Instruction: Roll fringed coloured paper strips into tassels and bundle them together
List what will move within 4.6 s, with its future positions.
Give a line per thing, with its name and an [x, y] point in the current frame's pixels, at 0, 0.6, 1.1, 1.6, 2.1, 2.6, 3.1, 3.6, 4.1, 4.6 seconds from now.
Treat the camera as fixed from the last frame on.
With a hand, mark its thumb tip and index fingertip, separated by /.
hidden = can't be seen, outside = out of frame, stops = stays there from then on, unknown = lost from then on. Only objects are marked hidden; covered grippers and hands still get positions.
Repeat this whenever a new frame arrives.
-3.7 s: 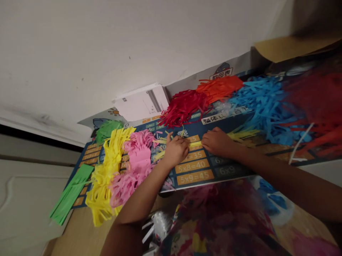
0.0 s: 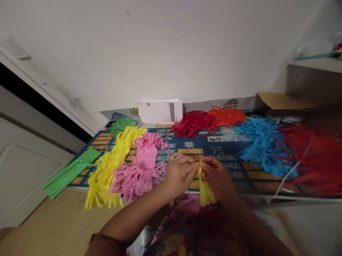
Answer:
yellow fringed paper strip (tassel): [205, 186] [174, 167] [130, 181] [158, 210] [173, 186] [189, 188] [185, 184] [186, 185] [192, 173] [187, 183]
pile of pink fringed paper: [143, 165] [143, 165] [148, 155] [141, 171] [147, 153] stops
left hand: [198, 166]/[202, 167] [173, 146]/[175, 151] [117, 156]/[118, 158] [170, 184]/[173, 188] [174, 167]/[176, 176] [198, 163]/[197, 170] [197, 165]/[199, 167] [197, 168]/[200, 169] [199, 170]/[199, 168] [199, 173]/[197, 166]
right hand: [199, 164]/[201, 162] [191, 153]/[190, 153] [150, 162]/[149, 164] [146, 145]/[149, 141] [195, 133]/[195, 133] [237, 139]/[236, 141] [203, 165]/[201, 167] [204, 167]/[201, 170] [204, 167]/[201, 170] [201, 169]/[200, 173]

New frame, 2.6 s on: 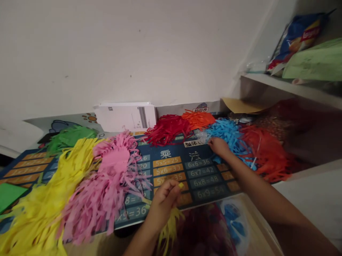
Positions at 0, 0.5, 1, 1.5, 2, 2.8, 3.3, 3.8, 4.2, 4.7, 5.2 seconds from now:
yellow fringed paper strip (tassel): [171, 220] [165, 214] [167, 215] [172, 196] [168, 211] [164, 218] [173, 196] [167, 221] [172, 215] [177, 201] [173, 209]
thin white ribbon: [257, 151] [257, 151] [257, 151] [257, 151] [257, 151] [257, 151] [257, 151] [257, 151] [257, 151] [257, 151] [253, 159]
left hand: [179, 184]/[178, 191] [178, 184]/[180, 186] [178, 189]/[181, 189] [180, 190]/[180, 186] [181, 194]/[177, 185] [179, 190]/[180, 190] [185, 194]/[184, 188] [183, 189]/[185, 191] [184, 188]/[187, 190] [185, 186]/[187, 187] [183, 188]/[182, 186]
right hand: [211, 144]/[209, 146] [184, 184]/[182, 185] [185, 186]/[182, 188] [185, 185]/[182, 188] [182, 189]/[182, 193] [186, 186]/[184, 188] [186, 189]/[187, 191] [187, 187]/[187, 189] [189, 185]/[189, 187] [235, 137]/[232, 140] [257, 125]/[258, 128]

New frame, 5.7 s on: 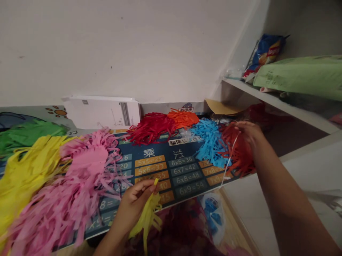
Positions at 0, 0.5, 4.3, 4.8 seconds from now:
light green fringed paper strip (tassel): hidden hidden [81, 140] [111, 149]
pile of light green fringed paper: [31, 134] [31, 134] [94, 130] [92, 138]
thin white ribbon: [230, 156] [224, 168] hidden hidden
left hand: [156, 186]/[157, 184] [155, 181]/[154, 180] [96, 144]/[83, 131] [60, 137]/[51, 141]
right hand: [236, 121]/[235, 123] [208, 140]/[207, 143] unknown

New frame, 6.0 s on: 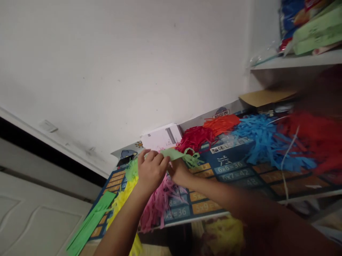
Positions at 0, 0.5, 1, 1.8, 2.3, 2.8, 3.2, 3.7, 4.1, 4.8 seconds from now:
light green fringed paper strip (tassel): [175, 154] [227, 175] [219, 177] [219, 183] [219, 180] [217, 179] [217, 179] [218, 177] stops
left hand: [168, 158]/[169, 160] [214, 184]/[217, 183] [208, 186]/[212, 184] [207, 191]/[213, 190] [208, 180]/[206, 181] [207, 181]/[205, 185] [208, 179]/[207, 177] [214, 188]/[212, 184] [209, 183]/[211, 183] [206, 175]/[205, 181]
right hand: [166, 162]/[163, 155] [256, 158]/[252, 154] [235, 185]/[228, 185] [239, 188]/[232, 187] [228, 176]/[231, 176] [223, 171]/[228, 175] [223, 171]/[228, 173] [232, 183]/[224, 180] [231, 178]/[227, 178] [226, 170]/[232, 173]

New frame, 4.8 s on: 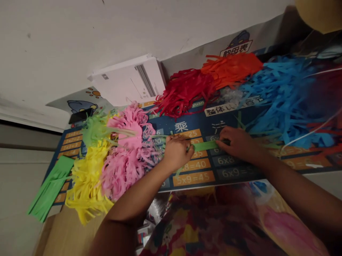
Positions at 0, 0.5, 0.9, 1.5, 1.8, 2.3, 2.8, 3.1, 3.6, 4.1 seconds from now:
left hand: [191, 146]/[188, 152] [192, 148]/[196, 146] [196, 151]/[197, 147] [190, 147]/[190, 148] [188, 144]/[188, 147] [189, 145]/[189, 145] [198, 150]/[199, 146] [197, 144]/[197, 144] [190, 144]/[190, 145] [198, 147]/[198, 148]
right hand: [216, 141]/[222, 144] [224, 138]/[222, 137] [215, 146]/[213, 145] [215, 140]/[215, 141] [215, 140]/[217, 142] [215, 139]/[216, 139] [207, 141]/[210, 144] [205, 141]/[207, 141] [214, 137]/[215, 139] [209, 141]/[208, 144]

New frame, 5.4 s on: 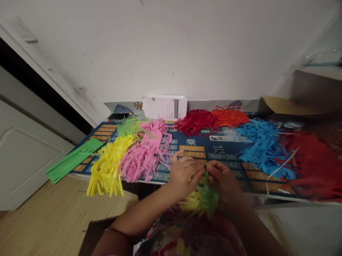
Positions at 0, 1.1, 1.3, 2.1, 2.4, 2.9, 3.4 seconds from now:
light green fringed paper strip (tassel): [208, 193] [195, 173] [194, 176] [199, 178] [201, 179] [198, 176] [198, 178]
left hand: [204, 168]/[206, 168] [192, 148]/[188, 157] [194, 151]/[191, 160] [204, 165]/[206, 166] [206, 167]/[209, 169] [209, 171]/[207, 167] [206, 167]/[210, 168]
right hand: [206, 165]/[208, 170] [238, 138]/[236, 139] [238, 138]/[236, 140] [207, 167]/[210, 165] [210, 169]/[210, 168] stops

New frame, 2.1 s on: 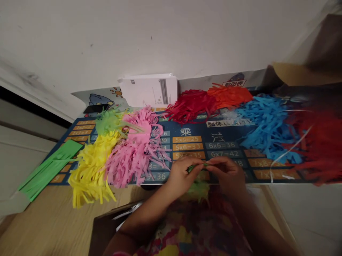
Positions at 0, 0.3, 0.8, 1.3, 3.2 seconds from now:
left hand: [202, 165]/[205, 166] [205, 168]/[208, 168] [209, 172]/[207, 166] [205, 169]/[210, 169] [206, 163]/[208, 162]

